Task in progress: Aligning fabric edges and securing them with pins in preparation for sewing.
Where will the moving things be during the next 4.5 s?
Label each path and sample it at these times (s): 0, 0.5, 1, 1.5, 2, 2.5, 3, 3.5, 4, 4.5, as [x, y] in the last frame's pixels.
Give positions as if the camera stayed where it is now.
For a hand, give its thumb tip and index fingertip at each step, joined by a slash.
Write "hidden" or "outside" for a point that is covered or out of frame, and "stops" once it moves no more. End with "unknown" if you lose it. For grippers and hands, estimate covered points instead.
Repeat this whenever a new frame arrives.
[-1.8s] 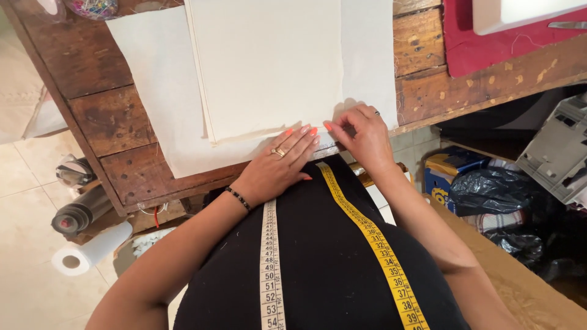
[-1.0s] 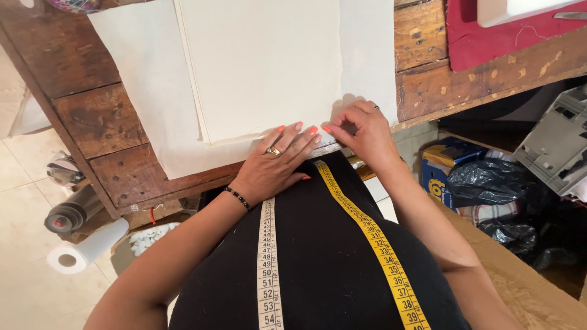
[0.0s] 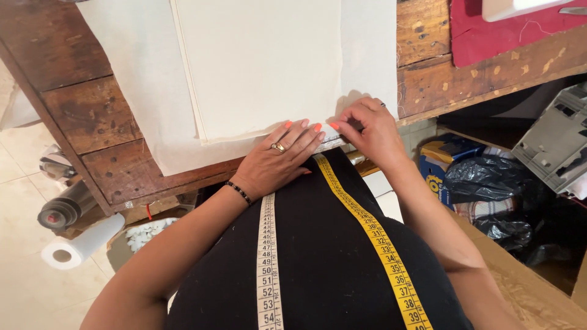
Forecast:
left hand: [314, 170]/[325, 136] [312, 168]/[325, 137] [309, 166]/[323, 140] [309, 166]/[324, 138] [310, 165]/[320, 140] [256, 137]/[249, 136] [254, 132]/[244, 134] [224, 146]/[213, 140] [211, 132]/[196, 138] [211, 132]/[193, 139]
right hand: [334, 123]/[343, 122] [328, 125]/[340, 121] [328, 123]/[340, 120] [333, 124]/[344, 119] [312, 116]/[308, 110] [285, 137]/[290, 127] [284, 131]/[280, 127] [279, 133]/[263, 136] [277, 133]/[253, 137] [284, 139]/[249, 137]

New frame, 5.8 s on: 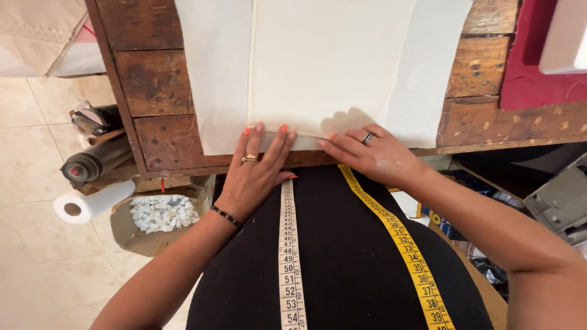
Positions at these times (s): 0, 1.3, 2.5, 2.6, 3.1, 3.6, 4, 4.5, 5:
left hand: [299, 170]/[295, 132] [325, 172]/[330, 137] [336, 168]/[348, 136] [338, 166]/[350, 136] [339, 166]/[352, 135] [342, 168]/[353, 135] [341, 170]/[354, 135] [342, 171]/[353, 135] [346, 149]/[350, 137]
right hand: [339, 153]/[324, 142] [333, 136]/[337, 133] [358, 138]/[364, 140] [358, 138]/[364, 140] [375, 139]/[382, 138] [381, 138]/[389, 136] [360, 152]/[358, 143] [393, 156]/[390, 146] [360, 142]/[360, 138]

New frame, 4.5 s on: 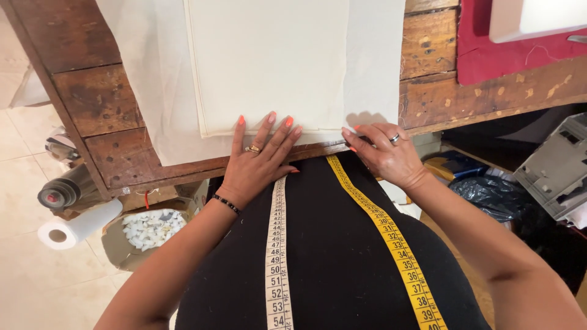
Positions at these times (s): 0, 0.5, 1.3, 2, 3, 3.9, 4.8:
left hand: [301, 166]/[302, 129] [299, 143]/[301, 131] [306, 128]/[299, 128] [297, 125]/[283, 126] [298, 125]/[282, 125] [252, 136]/[247, 134] [230, 135]/[229, 137]
right hand: [350, 144]/[345, 135] [315, 134]/[314, 130] [311, 131]/[316, 127] [321, 125]/[331, 125] [349, 128]/[359, 123] [283, 134]/[281, 131] [273, 135]/[275, 133]

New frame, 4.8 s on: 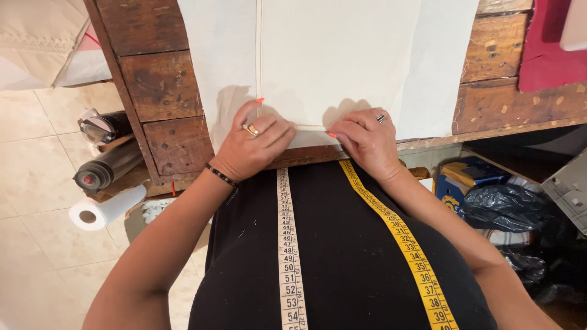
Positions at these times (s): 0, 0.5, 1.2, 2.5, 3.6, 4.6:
left hand: [295, 129]/[293, 131] [310, 120]/[305, 123] [288, 125]/[280, 126] [301, 126]/[292, 125] [282, 129]/[273, 129] [272, 126]/[263, 127]
right hand: [332, 131]/[334, 130] [328, 130]/[333, 126] [322, 127]/[329, 125] [309, 130]/[314, 124] [299, 127]/[302, 125] [300, 125]/[307, 124]

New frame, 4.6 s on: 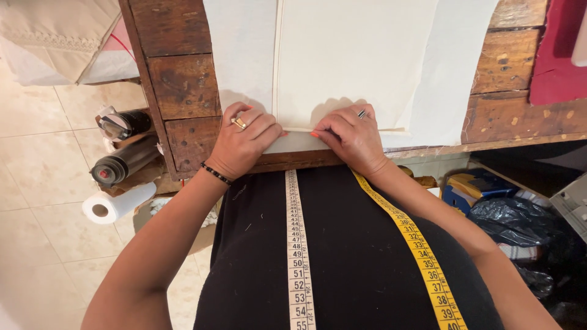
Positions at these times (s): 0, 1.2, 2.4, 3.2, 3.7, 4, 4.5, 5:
cream fabric panel: [349, 52] [351, 49] [356, 39] [355, 38] [356, 40] [360, 40] [358, 43] [355, 42]
left hand: [287, 129]/[279, 129] [280, 127]/[268, 126] [289, 135]/[287, 126] [279, 128]/[267, 124] [284, 138]/[288, 129] [289, 152]/[293, 131] [289, 131]/[282, 131] [280, 126]/[268, 127]

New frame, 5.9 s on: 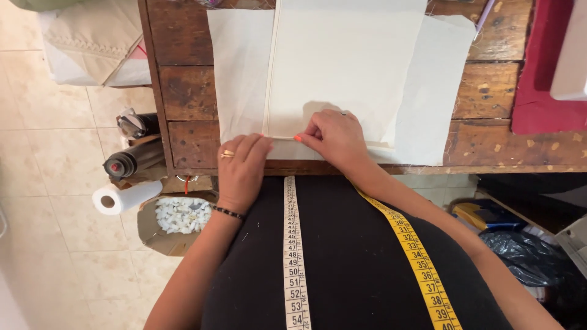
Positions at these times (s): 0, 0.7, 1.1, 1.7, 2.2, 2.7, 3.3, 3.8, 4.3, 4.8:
left hand: [266, 146]/[265, 140] [264, 135]/[256, 136] [269, 131]/[271, 131] [283, 160]/[294, 135] [292, 161]/[309, 137] [297, 164]/[316, 139] [292, 166]/[319, 139] stops
right hand: [298, 139]/[309, 138] [299, 138]/[309, 137] [299, 138]/[310, 138] [301, 139]/[312, 138] [317, 140]/[325, 140] [334, 144]/[342, 144] [356, 149]/[361, 148] [366, 151]/[373, 152] [380, 150]/[386, 149] [391, 155]/[394, 148]

